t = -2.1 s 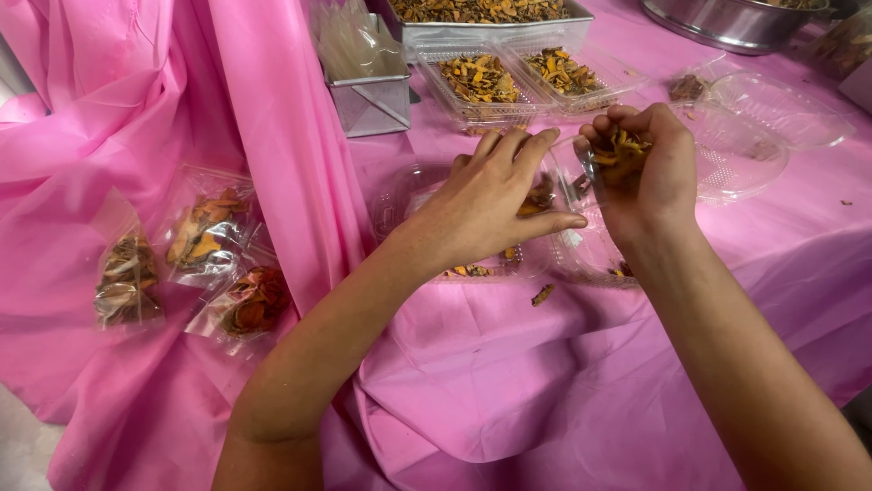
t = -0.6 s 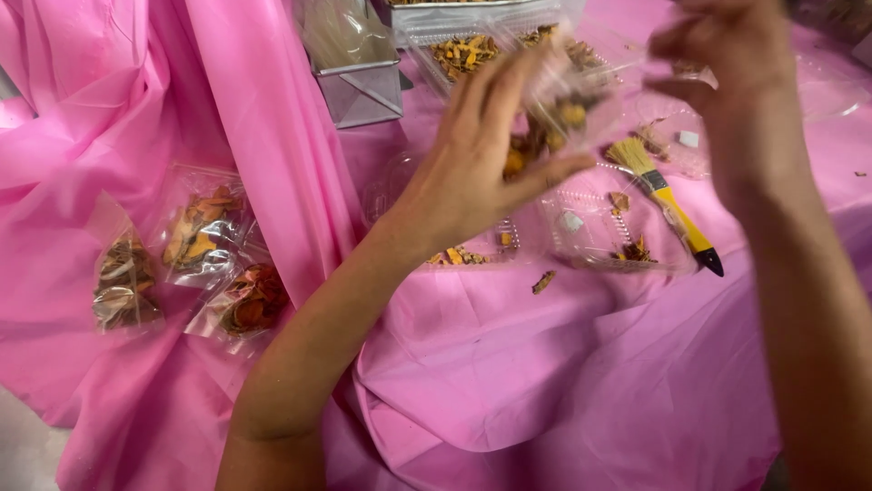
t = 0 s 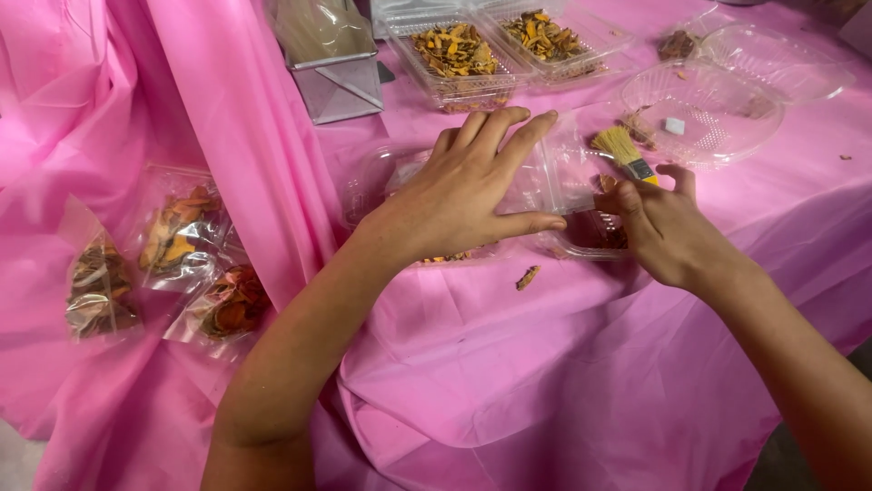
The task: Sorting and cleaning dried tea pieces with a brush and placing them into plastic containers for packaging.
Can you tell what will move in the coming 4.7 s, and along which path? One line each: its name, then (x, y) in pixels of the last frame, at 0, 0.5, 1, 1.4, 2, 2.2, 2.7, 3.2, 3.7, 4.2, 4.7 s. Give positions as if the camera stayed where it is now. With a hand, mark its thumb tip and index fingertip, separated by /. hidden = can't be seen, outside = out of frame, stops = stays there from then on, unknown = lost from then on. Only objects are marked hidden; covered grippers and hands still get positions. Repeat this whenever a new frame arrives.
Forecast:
clear zip bag of dried tea: (545, 175) (537, 186) (531, 184) (532, 186) (532, 192) (533, 187) (536, 160) (539, 156) (535, 137) (520, 152) (516, 171)
small bunch of dried tea pieces: (614, 235) (601, 244) (587, 254) (577, 261) (585, 191) (588, 165) (596, 94) (611, 43) hidden hidden hidden
left hand: (559, 228)/(550, 114) (557, 238)/(556, 130) (555, 231)/(545, 124) (552, 233)/(548, 124) (555, 234)/(549, 128) (558, 229)/(550, 124) (576, 211)/(542, 87) (574, 206)/(538, 84) (581, 199)/(525, 50) (528, 110)/outside (516, 106)/(507, 113)
right hand: (623, 178)/(589, 213) (596, 225)/(607, 263) (548, 273)/(517, 260) (567, 275)/(538, 270) (567, 240)/(590, 270) (562, 185)/(600, 234) outside/(605, 41) (621, 53)/(635, 16) (629, 56)/(628, 32) (596, 118)/(597, 125) (576, 146)/(594, 132)

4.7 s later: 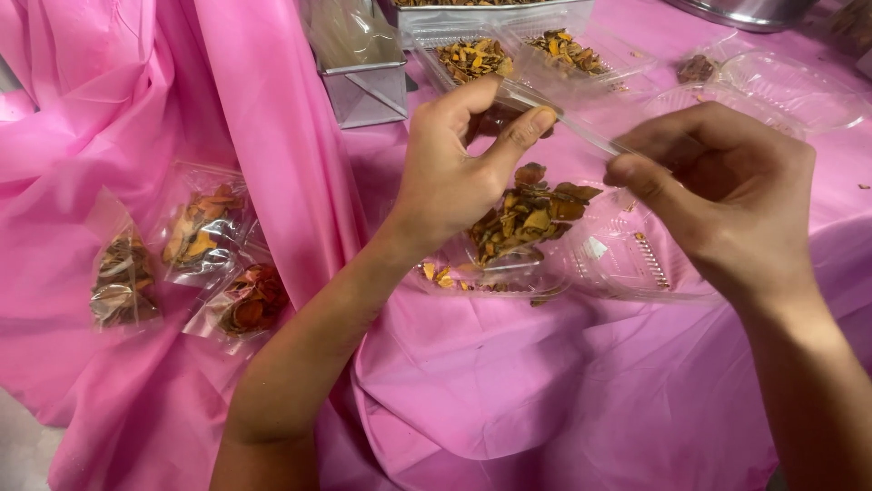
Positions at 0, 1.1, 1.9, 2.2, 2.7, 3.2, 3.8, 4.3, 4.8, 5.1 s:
clear zip bag of dried tea: (545, 184) (565, 175) (566, 213) (559, 157) (203, 214) (207, 245) stops
clear clamshell container with tea crumbs: (559, 259) (559, 259) (559, 259) (559, 259) (559, 259) (559, 259) (603, 221) (675, 168) (745, 115) (787, 85)
left hand: (553, 122)/(542, 128) (570, 116)/(563, 111) (594, 143)/(592, 125) (569, 111)/(559, 96) (115, 182)/(113, 164) (126, 163)/(85, 128) (450, 228)/(442, 173) (450, 218)/(438, 169) (429, 191)/(408, 137) (446, 205)/(425, 152)
right hand: (608, 163)/(626, 150) (632, 117)/(645, 102) (616, 126)/(620, 137) (652, 130)/(666, 102) (753, 178)/(741, 153) (736, 300)/(733, 238) (773, 302)/(799, 234) unknown

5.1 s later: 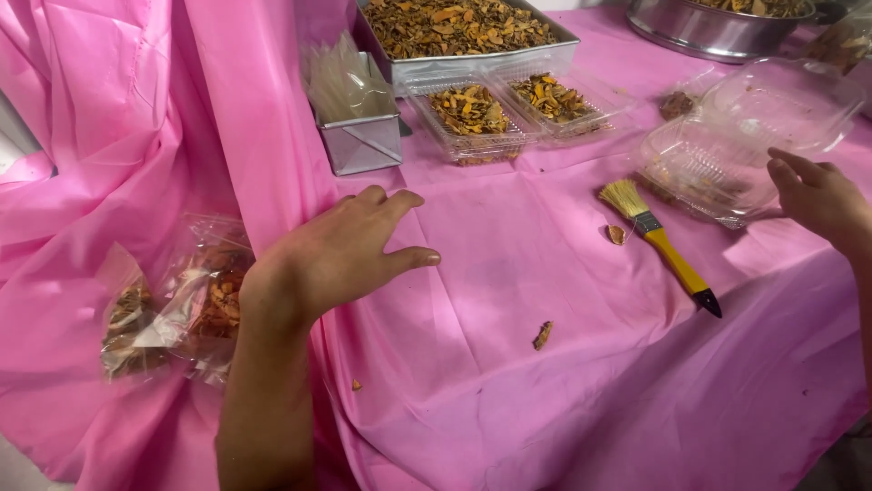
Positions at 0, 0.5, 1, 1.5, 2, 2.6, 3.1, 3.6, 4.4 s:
clear clamshell container with tea crumbs: (747, 139) (764, 148) stops
clear clamshell container of dried tea: (511, 106) (511, 106) (511, 106) (508, 106) (513, 108) (561, 197) (505, 267) (505, 267) (474, 282)
left hand: (437, 253)/(417, 199) (437, 250)/(418, 195) (440, 252)/(417, 202) (437, 251)/(416, 204) (435, 254)/(415, 211) (394, 239)/(377, 182) (416, 284)/(417, 210) (434, 312)/(474, 273) (392, 285)/(406, 288)
right hand: (778, 160)/(771, 150) (794, 167)/(814, 152) (730, 138)/(731, 118) (543, 150)/(523, 138) (565, 131)/(552, 127) (649, 253)/(642, 261) (525, 377)/(523, 339) (568, 368)/(554, 350) (617, 384)/(594, 378)

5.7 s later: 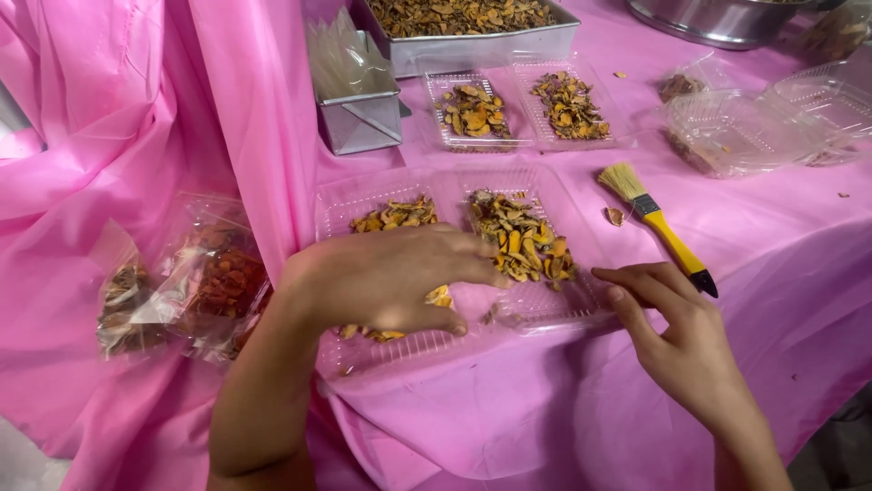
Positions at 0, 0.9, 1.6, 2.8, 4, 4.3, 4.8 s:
yellow-handled brush: (655, 222) (655, 222) (652, 217) (668, 294) (702, 289) (741, 269) (661, 239)
brown dried tea piece: hidden hidden hidden (598, 167) (626, 210) (608, 227) hidden
left hand: (468, 330)/(504, 283) (504, 298)/(494, 292) (513, 283)/(532, 257) (553, 259)/(588, 172) (563, 275)/(617, 208) (556, 281)/(600, 228) (524, 308)/(547, 285)
right hand: (617, 289)/(598, 270) (550, 251)/(547, 242) (659, 226)/(669, 204) (729, 353)/(733, 311) (777, 353)/(763, 309) (796, 338)/(784, 299) (704, 276)/(690, 251)

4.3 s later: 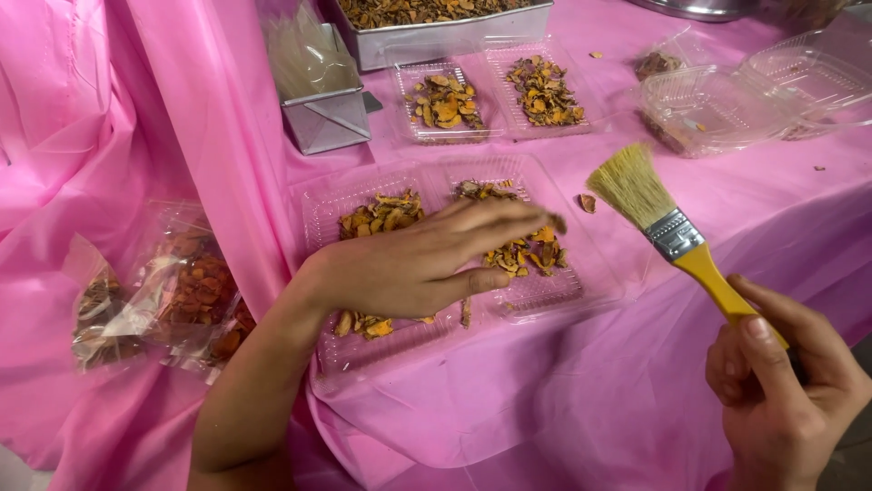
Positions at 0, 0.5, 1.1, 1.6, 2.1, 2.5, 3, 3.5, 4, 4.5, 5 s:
yellow-handled brush: (692, 256) (620, 228) (614, 222) (626, 245) (619, 251) (618, 201) (659, 249) (668, 265) (628, 300) (673, 282) (677, 304)
orange dried tea piece: hidden hidden hidden hidden hidden hidden hidden (513, 245) (512, 232) (527, 219) (535, 230)
left hand: (504, 279)/(552, 223) (477, 305)/(508, 279) (461, 308)/(476, 289) (489, 299)/(477, 195) (479, 293)/(497, 244) (489, 296)/(473, 234) (492, 257)/(500, 259) (517, 246)/(514, 236) (513, 232)/(520, 219) (528, 228)/(531, 216) (538, 244)/(538, 225)
right hand: (749, 321)/(740, 283) (666, 262)/(654, 237) (657, 259)/(649, 236) (649, 276)/(639, 252) (652, 285)/(634, 259) (636, 233)/(632, 208) (723, 260)/(697, 245) (789, 295)/(742, 269) (702, 310)/(686, 292) (790, 329)/(734, 308) (787, 338)/(727, 333)

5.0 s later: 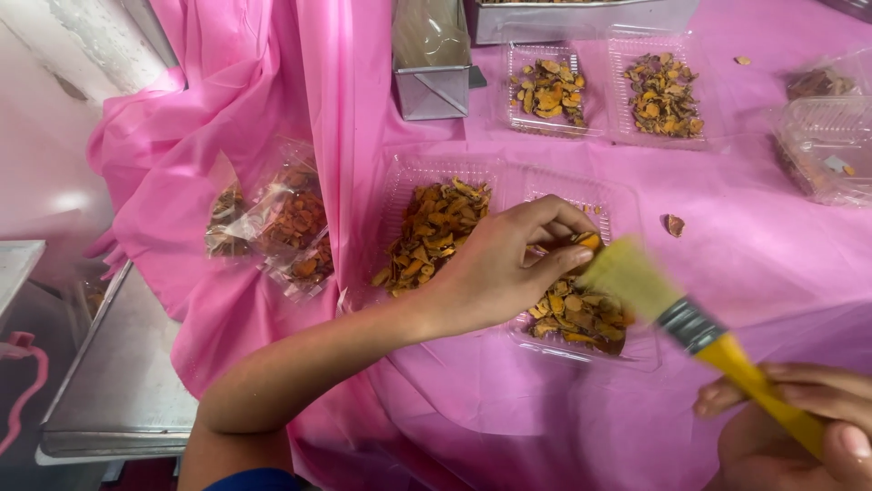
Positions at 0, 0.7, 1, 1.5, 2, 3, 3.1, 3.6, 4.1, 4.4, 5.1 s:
yellow-handled brush: (722, 355) (723, 349) (700, 354) (731, 305) (743, 305) (734, 293) (731, 289) (742, 297) (683, 334) (730, 302) (740, 337)
orange dried tea piece: (589, 244) (590, 243) (592, 235) (594, 216) (593, 236) (604, 213) (607, 206) (608, 207) (613, 211) (631, 189) (593, 243)
left hand: (587, 258)/(594, 239) (585, 256)/(598, 238) (590, 247)/(600, 232) (593, 226)/(610, 209) (586, 245)/(599, 225) (601, 218)/(611, 205) (604, 216)/(611, 202) (607, 216)/(613, 195) (618, 222)/(612, 209) (621, 204)/(610, 196) (575, 244)/(586, 248)
right hand: (836, 425)/(772, 399) (849, 432)/(779, 390) (837, 413)/(757, 389) (857, 347)/(783, 338) (858, 305)/(804, 317) (831, 315)/(775, 323) (833, 313)/(777, 317) (854, 362)/(770, 349) (810, 394)/(740, 367) (827, 392)/(778, 349) (853, 409)/(789, 378)

